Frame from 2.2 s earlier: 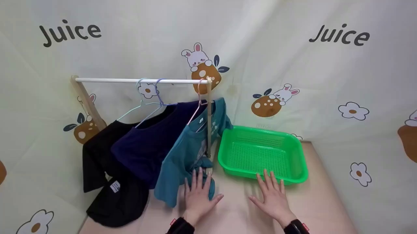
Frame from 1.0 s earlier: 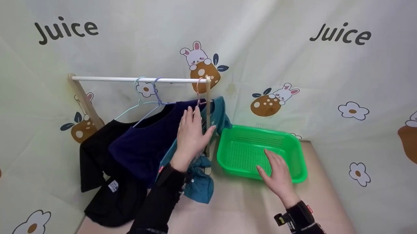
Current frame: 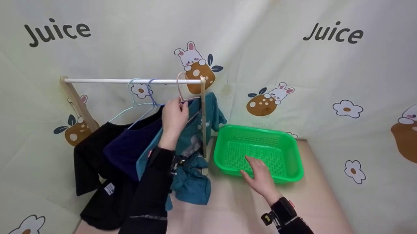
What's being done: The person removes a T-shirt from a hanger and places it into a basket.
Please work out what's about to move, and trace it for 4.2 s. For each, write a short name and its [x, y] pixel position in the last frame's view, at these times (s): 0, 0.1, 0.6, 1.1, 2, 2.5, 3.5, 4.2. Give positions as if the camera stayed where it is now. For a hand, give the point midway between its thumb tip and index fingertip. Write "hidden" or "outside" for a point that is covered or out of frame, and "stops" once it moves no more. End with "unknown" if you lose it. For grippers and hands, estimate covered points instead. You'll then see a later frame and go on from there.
teal T-shirt: [189, 148] [184, 147] [169, 155] [166, 166] [161, 170] [167, 162] [196, 174] [209, 170]
pink hanger: [185, 101] [179, 100] [161, 111] [161, 132] [145, 137] [158, 125] [197, 140] [192, 139]
left hand: [183, 105] [176, 102] [158, 112] [156, 133] [140, 139] [154, 127] [192, 139] [186, 139]
right hand: [241, 165] [241, 164] [241, 161] [240, 166] [240, 159] [244, 141] [247, 151] [279, 151]

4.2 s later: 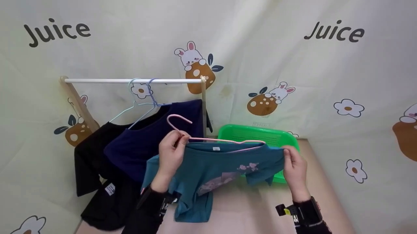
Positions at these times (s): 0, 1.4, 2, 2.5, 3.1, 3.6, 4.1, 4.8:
teal T-shirt: [210, 170] [212, 189] stops
pink hanger: [192, 138] [219, 159] [228, 157] [249, 154] [263, 152] [248, 157] [222, 150] [157, 131]
left hand: [186, 139] [212, 155] [206, 152] [196, 156] [193, 158] [200, 163] [175, 164] [136, 169]
right hand: [280, 151] [250, 166] [259, 168] [283, 166] [300, 167] [283, 168] [283, 160] [277, 164]

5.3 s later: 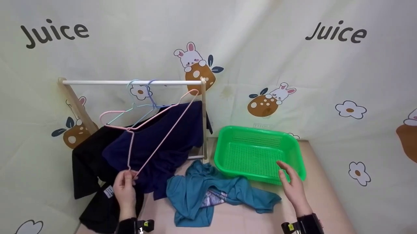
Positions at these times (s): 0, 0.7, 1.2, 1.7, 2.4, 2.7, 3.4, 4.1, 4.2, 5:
teal T-shirt: [212, 192] [212, 192] [212, 192] [212, 192] [210, 194] [210, 192] [222, 185] [262, 139] [268, 138] [266, 157]
pink hanger: [143, 133] [169, 113] [190, 113] stops
left hand: [128, 173] [140, 148] [151, 143] [154, 150] [170, 163] [170, 166] [156, 165] [142, 163] [139, 162] [135, 151]
right hand: [276, 168] [267, 172] [247, 182] [229, 191] [224, 198] [227, 196] [235, 166] [286, 121] [290, 120] [284, 141]

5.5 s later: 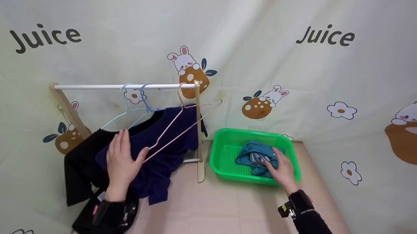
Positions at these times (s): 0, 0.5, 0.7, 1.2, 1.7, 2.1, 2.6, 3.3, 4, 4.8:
navy blue T-shirt: [153, 147] [153, 147] [153, 147] [155, 149] [155, 146] [154, 155] [153, 165] [157, 175] [172, 175] [187, 186]
blue hanger: [148, 112] [148, 112] [148, 112] [148, 112] [144, 108] [145, 119] [145, 140] [144, 164] [166, 180] [186, 180]
left hand: [134, 141] [142, 127] [145, 124] [147, 117] [144, 113] [141, 122] [139, 142] [137, 166] [161, 181] [182, 181]
right hand: [267, 157] [259, 167] [256, 171] [247, 177] [244, 179] [243, 180] [242, 181] [239, 182] [227, 182] [226, 187]

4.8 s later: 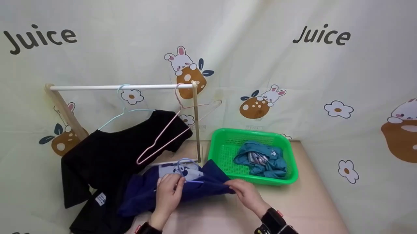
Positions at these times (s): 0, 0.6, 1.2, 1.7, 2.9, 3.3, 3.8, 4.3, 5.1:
navy blue T-shirt: [185, 187] [194, 183] [198, 183] [199, 193] [198, 193] [195, 193] stops
blue hanger: [184, 180] [175, 172] [177, 173] [194, 176] [219, 178] [236, 172] [245, 166] [231, 172] [213, 168]
left hand: [180, 181] [171, 176] [170, 175] [188, 178] [188, 178] [180, 175] [179, 173] [184, 173] [164, 175]
right hand: [225, 187] [248, 178] [256, 178] [243, 177] [249, 187] [266, 185] [272, 184] [261, 183] [263, 170]

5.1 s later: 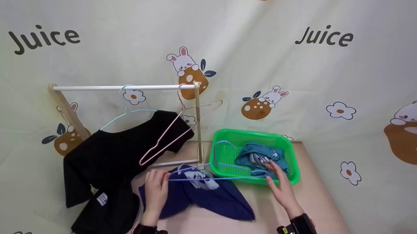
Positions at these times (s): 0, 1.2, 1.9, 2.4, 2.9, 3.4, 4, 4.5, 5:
navy blue T-shirt: [197, 194] [197, 194] [197, 194] [197, 194] [197, 194] [197, 194] [192, 193] [193, 192] [201, 181]
blue hanger: [215, 169] [126, 139] [144, 130] [157, 119] [164, 119] stops
left hand: [166, 176] [91, 178] [101, 166] [113, 148] [122, 147] [123, 154] [132, 167] [134, 173] [135, 177]
right hand: [265, 171] [258, 179] [253, 181] [242, 188] [229, 196] [225, 203] [227, 204] [228, 195] [236, 160]

